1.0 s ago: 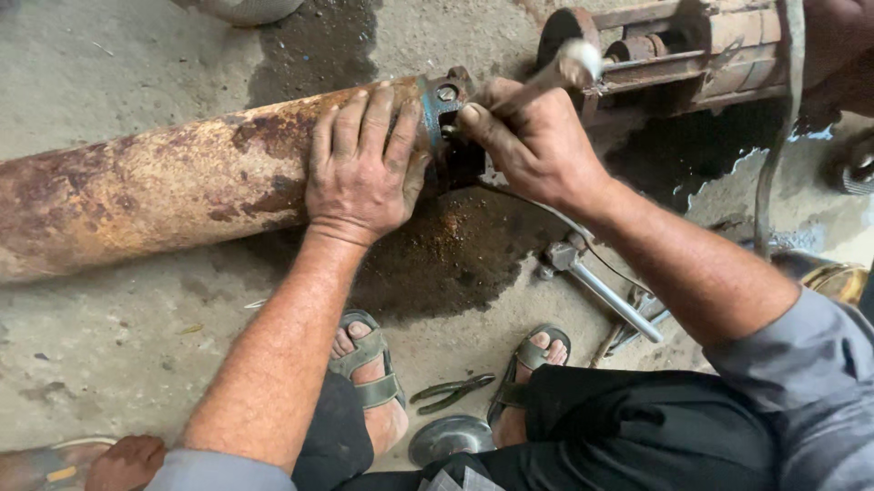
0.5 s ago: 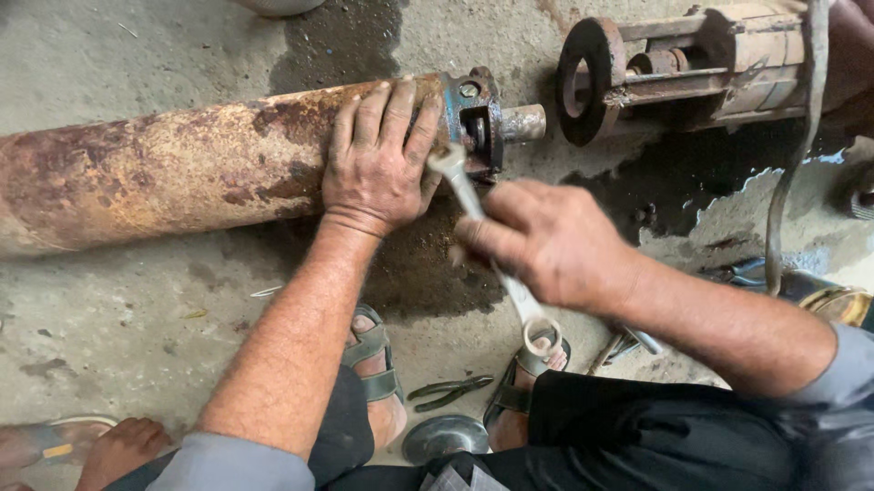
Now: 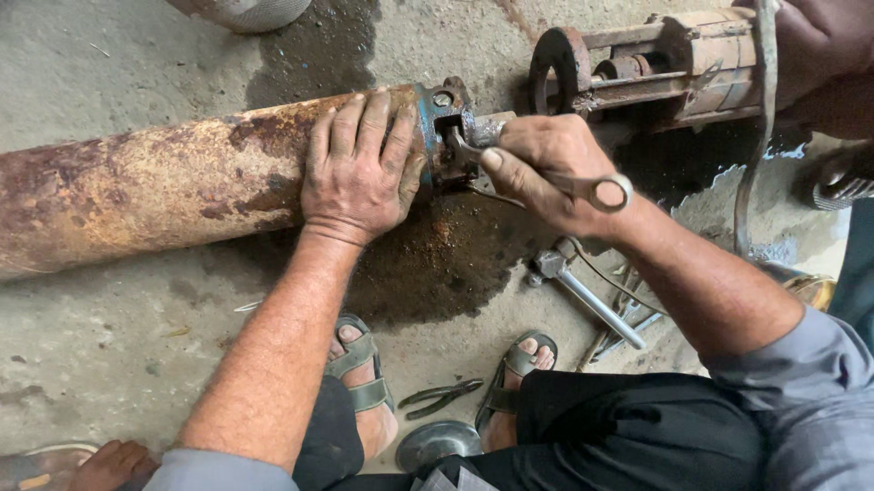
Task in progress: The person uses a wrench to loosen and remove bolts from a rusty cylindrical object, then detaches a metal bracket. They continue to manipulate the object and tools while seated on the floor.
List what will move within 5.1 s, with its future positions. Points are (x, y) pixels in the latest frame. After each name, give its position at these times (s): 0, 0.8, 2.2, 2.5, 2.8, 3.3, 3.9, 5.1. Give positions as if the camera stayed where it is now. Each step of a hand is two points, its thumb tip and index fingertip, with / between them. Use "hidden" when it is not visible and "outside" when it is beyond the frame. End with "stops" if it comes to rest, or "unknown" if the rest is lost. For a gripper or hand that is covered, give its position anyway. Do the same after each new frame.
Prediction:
silver combination wrench: (539, 172) (525, 141) (448, 189) (411, 133) (332, 100) (352, 149) (367, 53) hidden
ball-peen hammer with steel handle: (590, 297) (590, 297) (590, 297) (590, 297) (590, 297) (590, 297) (604, 306) outside
left hand: (419, 156)/(405, 107) (421, 155)/(407, 103) (427, 157)/(413, 104) (422, 132)/(396, 100) (434, 138)/(415, 115) (425, 148)/(408, 149) (430, 116)/(398, 110) (445, 127)/(428, 113)
right hand: (489, 154)/(513, 178) (458, 138)/(486, 170) (411, 169)/(437, 175) (389, 133)/(406, 111) (547, 220)/(551, 178) (586, 324)/(614, 312) (568, 295)/(575, 275) outside

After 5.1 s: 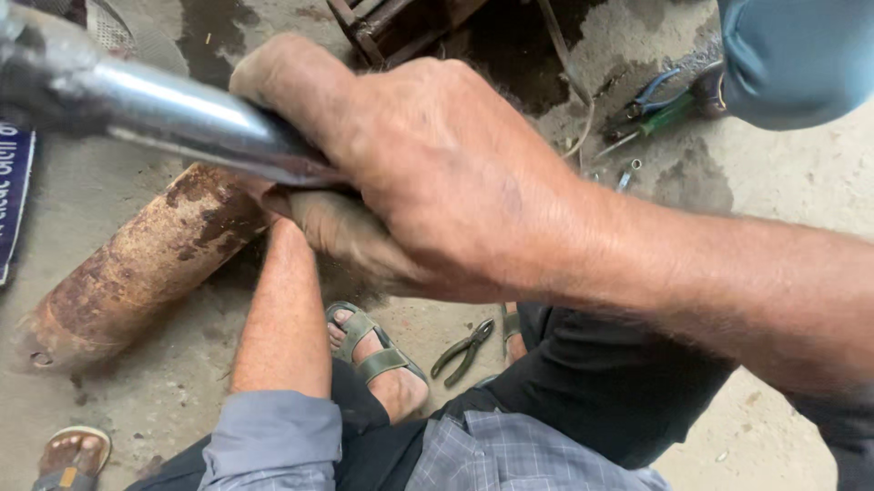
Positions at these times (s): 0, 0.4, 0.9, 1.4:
ball-peen hammer with steel handle: (259, 143) (347, 135) (275, 137) (509, 105)
left hand: (293, 114)/(285, 115) (308, 116)/(287, 115) (308, 113)/(285, 108) (316, 157)/(297, 128)
right hand: (310, 199)/(299, 113) (303, 180)/(226, 92) (267, 179)/(166, 121) (431, 149)/(414, 132)

